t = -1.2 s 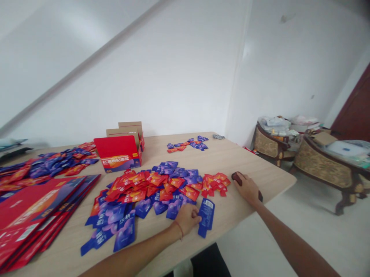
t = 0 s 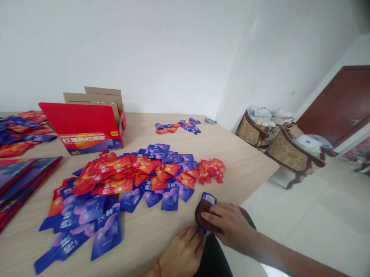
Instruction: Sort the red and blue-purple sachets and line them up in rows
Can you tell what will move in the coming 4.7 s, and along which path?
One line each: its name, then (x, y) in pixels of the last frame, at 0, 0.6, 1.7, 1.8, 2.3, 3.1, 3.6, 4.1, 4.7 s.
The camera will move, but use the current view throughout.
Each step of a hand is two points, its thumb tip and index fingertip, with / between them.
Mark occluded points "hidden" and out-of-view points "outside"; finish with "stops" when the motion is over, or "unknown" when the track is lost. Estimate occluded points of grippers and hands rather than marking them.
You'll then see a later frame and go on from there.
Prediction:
dark brown wooden smoothing tool: (221, 219) (225, 199) (236, 188) (239, 190) (247, 196) (221, 219) (225, 202) (222, 218) (229, 194)
left hand: (204, 254)/(208, 238) (203, 255)/(207, 237) (204, 246)/(206, 240) (202, 237)/(207, 234) (193, 220)/(196, 216) (199, 248)/(203, 236) stops
right hand: (211, 226)/(202, 218) (217, 199)/(211, 193) (228, 187)/(222, 180) (231, 189)/(225, 182) (241, 196)/(234, 188) (206, 229)/(200, 218) (214, 204)/(207, 197) (209, 224)/(202, 216) (220, 192)/(214, 186)

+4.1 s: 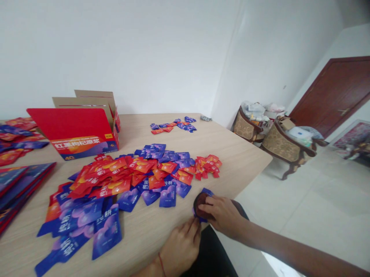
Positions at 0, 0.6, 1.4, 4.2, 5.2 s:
dark brown wooden smoothing tool: (219, 210) (224, 187) (234, 164) stops
left hand: (198, 240)/(201, 227) (196, 239)/(201, 227) (214, 211)/(211, 193) unknown
right hand: (206, 217)/(199, 210) (215, 186)/(210, 181) (229, 161)/(226, 157) stops

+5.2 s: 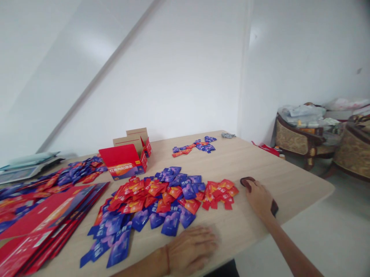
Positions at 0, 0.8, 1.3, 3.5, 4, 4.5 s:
red sachet: (177, 154) (177, 154) (177, 154) (174, 152) (188, 167) (192, 229)
left hand: (208, 265)/(220, 250) (208, 265)/(219, 249) (209, 263)/(218, 249) (175, 151)/(174, 149) (185, 161)/(184, 160) (199, 209)/(200, 213)

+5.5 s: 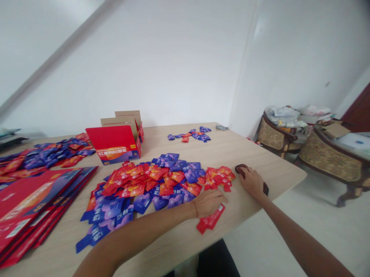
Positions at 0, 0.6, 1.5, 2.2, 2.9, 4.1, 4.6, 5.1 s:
dark brown wooden smoothing tool: (251, 178) (252, 181) (233, 207) (235, 206) (252, 208) (229, 213) (223, 225) (233, 206)
left hand: (221, 204)/(227, 204) (206, 252)/(208, 236) (206, 255)/(211, 238) (207, 255)/(210, 238) (201, 243)/(211, 239) (203, 256)/(207, 240) (203, 256)/(207, 239) (202, 253)/(206, 240)
right hand: (242, 174)/(242, 169) (245, 176)/(241, 171) (225, 209)/(216, 202) (227, 209)/(217, 202) (245, 207)/(236, 196) (220, 217)/(211, 211) (213, 228)/(203, 223) (227, 205)/(217, 199)

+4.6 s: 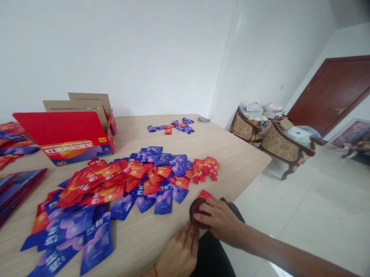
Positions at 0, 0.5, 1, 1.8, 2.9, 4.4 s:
dark brown wooden smoothing tool: (215, 215) (222, 195) (240, 163) (235, 167) stops
left hand: (197, 249)/(199, 231) (196, 246)/(199, 232) (209, 214)/(204, 196) unknown
right hand: (206, 220)/(195, 217) (216, 195)/(206, 190) (234, 159)/(229, 155) (229, 162)/(227, 158) stops

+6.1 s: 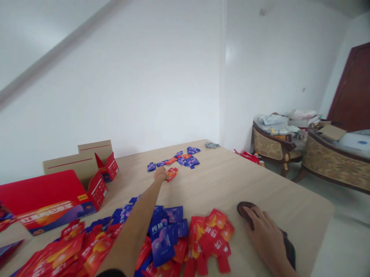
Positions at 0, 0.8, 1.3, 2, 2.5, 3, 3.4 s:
dark brown wooden smoothing tool: (263, 229) (265, 231) (267, 232) (267, 231) (267, 232) (271, 261) outside
red sachet: (171, 174) (161, 244) outside outside outside outside outside
left hand: (171, 171)/(168, 169) (178, 250)/(188, 227) outside outside outside outside outside
right hand: (252, 221)/(245, 209) (252, 222)/(247, 210) (253, 223)/(248, 210) (254, 223)/(249, 211) (251, 222)/(251, 209) (256, 253)/(249, 237) outside

